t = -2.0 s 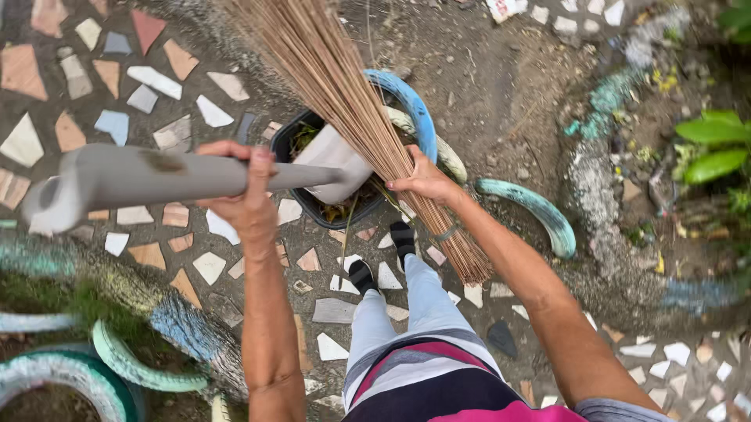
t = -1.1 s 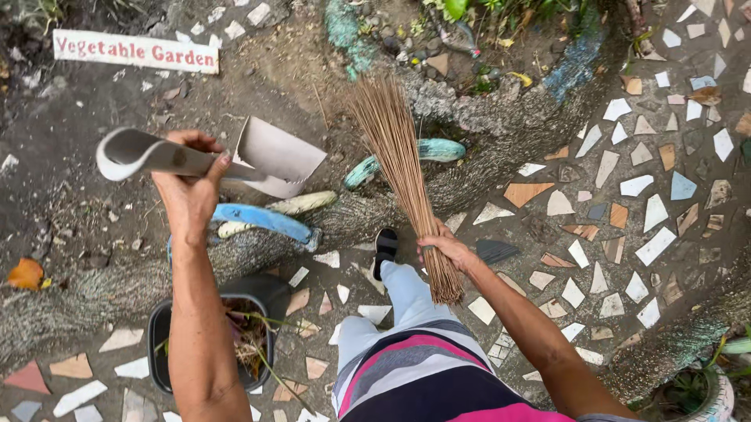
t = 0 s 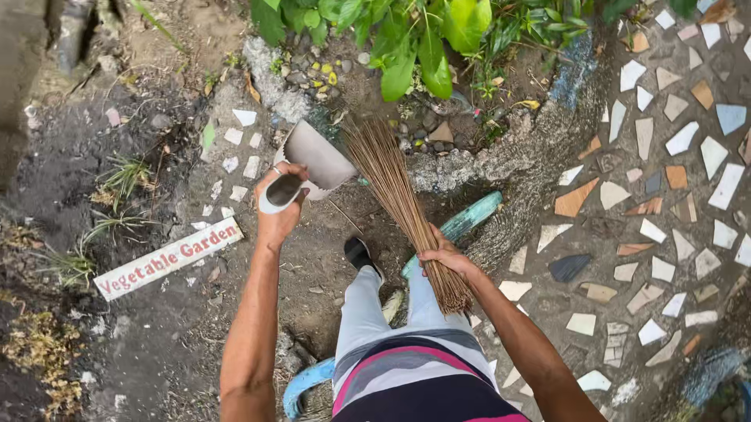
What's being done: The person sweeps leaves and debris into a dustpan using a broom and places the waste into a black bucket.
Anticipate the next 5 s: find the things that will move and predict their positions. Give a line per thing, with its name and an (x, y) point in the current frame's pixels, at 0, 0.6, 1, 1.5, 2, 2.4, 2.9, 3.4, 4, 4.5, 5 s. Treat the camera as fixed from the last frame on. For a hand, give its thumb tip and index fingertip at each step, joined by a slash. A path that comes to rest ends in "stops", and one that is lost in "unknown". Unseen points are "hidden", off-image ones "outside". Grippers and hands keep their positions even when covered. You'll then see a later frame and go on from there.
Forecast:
left hand: (310, 193)/(305, 181) (362, 118)/(360, 111) (373, 117)/(373, 103) (365, 109)/(361, 99) (297, 105)/(293, 96) (255, 103)/(247, 94) (251, 103)/(242, 94) (250, 115)/(239, 105) (223, 101)/(214, 89) (139, 99)/(127, 85) (62, 90)/(51, 79)
right hand: (423, 257)/(432, 224) (528, 212)/(558, 190) (518, 201)/(529, 172) (470, 223)/(480, 196) (393, 209)/(411, 194) (450, 230)/(473, 216) (475, 252)/(498, 231) (434, 244)/(457, 223) (342, 167)/(364, 151) (268, 138)/(292, 128) (237, 111)/(262, 97)

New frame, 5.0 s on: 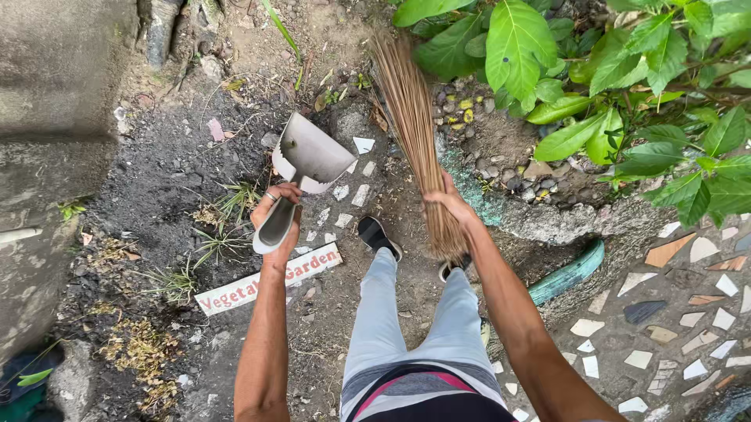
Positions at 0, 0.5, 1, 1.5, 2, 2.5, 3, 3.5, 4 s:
left hand: (295, 207)/(294, 202) (279, 184)/(278, 177) (257, 188)/(252, 181) (253, 167)/(244, 162) (245, 66)/(234, 54) (230, 17)/(221, 5) (228, 30)/(214, 18) (214, 51)/(204, 42) (206, 69)/(192, 54)
right hand: (427, 198)/(438, 171) (427, 235)/(440, 202) (387, 202)/(398, 160) (424, 132)/(455, 106) (432, 93)/(459, 67) (440, 74)/(460, 58) (444, 83)/(478, 63) (440, 97)/(466, 64) (403, 109)/(423, 73)

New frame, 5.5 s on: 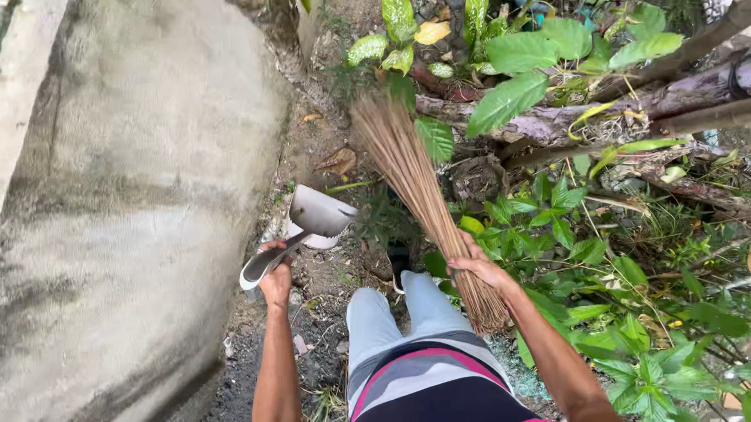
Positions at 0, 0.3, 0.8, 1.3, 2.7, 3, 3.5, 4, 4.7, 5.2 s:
orange-brown ribbed dried leaf: (340, 175) (340, 175) (340, 175) (340, 175) (340, 175) (340, 175) (301, 88) (275, 203) stops
left hand: (292, 255)/(282, 248) (276, 193)/(273, 192) (339, 104)/(333, 81) outside outside outside (370, 56)/(360, 55) (360, 129)/(348, 132) (314, 170)/(301, 178) (285, 198)/(287, 198)
right hand: (451, 262)/(452, 230) (445, 201)/(458, 171) (425, 144)/(448, 115) (455, 95)/(478, 67) outside outside (410, 12)/(385, 7) (400, 48)/(398, 30) (415, 47)/(396, 41) (413, 130)/(411, 120)

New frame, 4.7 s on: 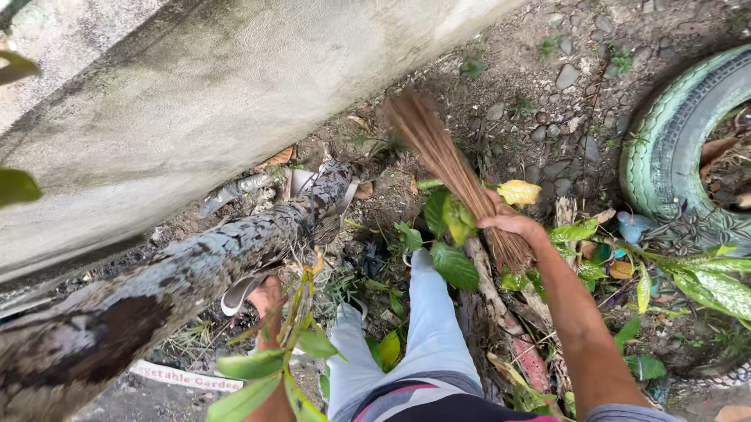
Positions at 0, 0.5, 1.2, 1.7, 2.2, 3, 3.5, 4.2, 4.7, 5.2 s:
large tan dried leaf: (293, 192) (293, 192) (293, 192) (293, 192) (293, 192) (293, 192) (293, 192) (254, 208) (217, 253) (196, 251)
orange-brown ribbed dried leaf: (279, 156) (279, 156) (279, 156) (279, 156) (279, 156) (279, 156) (279, 156) (279, 156) (279, 156) (301, 152)
left hand: (278, 269)/(265, 260) (238, 264)/(242, 260) (205, 307)/(200, 306) (185, 339)/(173, 336) (192, 322)/(184, 320) (225, 296)/(224, 296) (214, 299)/(213, 300) (215, 307)/(210, 305) (205, 329)/(201, 329) (195, 322)/(191, 323)
right hand: (472, 226)/(474, 186) (402, 281)/(417, 257) (315, 278)/(336, 247) (324, 254)/(341, 229) (329, 229)/(349, 219) (345, 266)/(354, 229) (332, 311)/(351, 285) (337, 294)/(336, 255) (338, 285)/(315, 244) (344, 237)/(324, 207)

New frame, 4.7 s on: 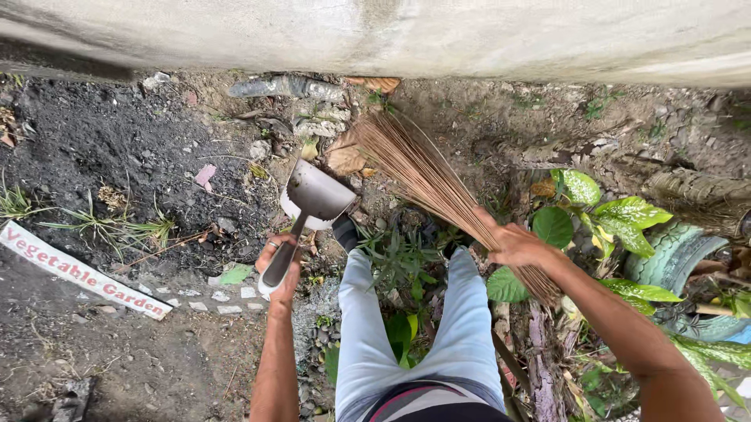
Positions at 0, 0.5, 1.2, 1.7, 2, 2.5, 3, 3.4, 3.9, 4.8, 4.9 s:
large tan dried leaf: (346, 156) (345, 142) (343, 168) (195, 212) (195, 212) (195, 212) (195, 212) (195, 212) hidden hidden hidden
orange-brown ribbed dried leaf: (373, 83) (435, 90) (386, 125) (334, 162) (266, 174) (267, 166) (213, 181) (236, 169) stops
left hand: (296, 244)/(294, 242) (293, 231)/(293, 229) (294, 263)/(295, 263) (255, 288)/(256, 286) (235, 298)/(234, 301) (233, 282)/(235, 281) (179, 312)/(177, 309) (119, 364)/(112, 366) (61, 398)/(44, 396) outside outside
right hand: (492, 257)/(479, 202) (491, 207)/(478, 166) (434, 265)/(435, 233) (418, 246)/(423, 221) (380, 289)/(367, 251) (376, 256)/(381, 222) (356, 276)/(354, 231) (332, 229)/(323, 181) (266, 223)/(270, 194) (155, 247)/(174, 236) (152, 256)/(176, 238)

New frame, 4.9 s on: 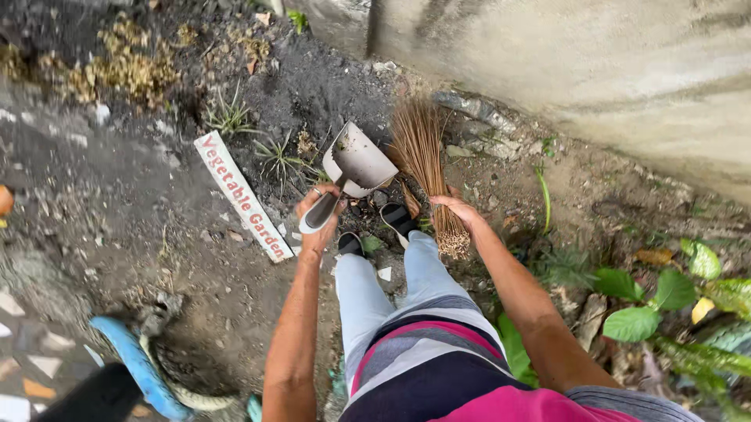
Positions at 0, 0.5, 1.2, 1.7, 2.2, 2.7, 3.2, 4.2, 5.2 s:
orange-brown ribbed dried leaf: (402, 158) (402, 158) (402, 158) (402, 158) (402, 158) (402, 158) (402, 158) (402, 158) (347, 199)
left hand: (343, 204)/(336, 195) (357, 215)/(360, 207) (385, 241)/(390, 237) (394, 243)/(395, 239) (395, 245)/(396, 243) (391, 257)/(394, 255) (388, 260)/(392, 259) (334, 284)/(335, 279) (349, 265)/(352, 265)
right hand: (433, 197)/(435, 191) (440, 297)/(462, 284) (440, 355)/(459, 334) (450, 349)/(471, 325) (427, 324)/(446, 299) (423, 324)/(445, 313) (395, 329)/(405, 320) (437, 287)/(461, 263) (387, 367)/(407, 339)

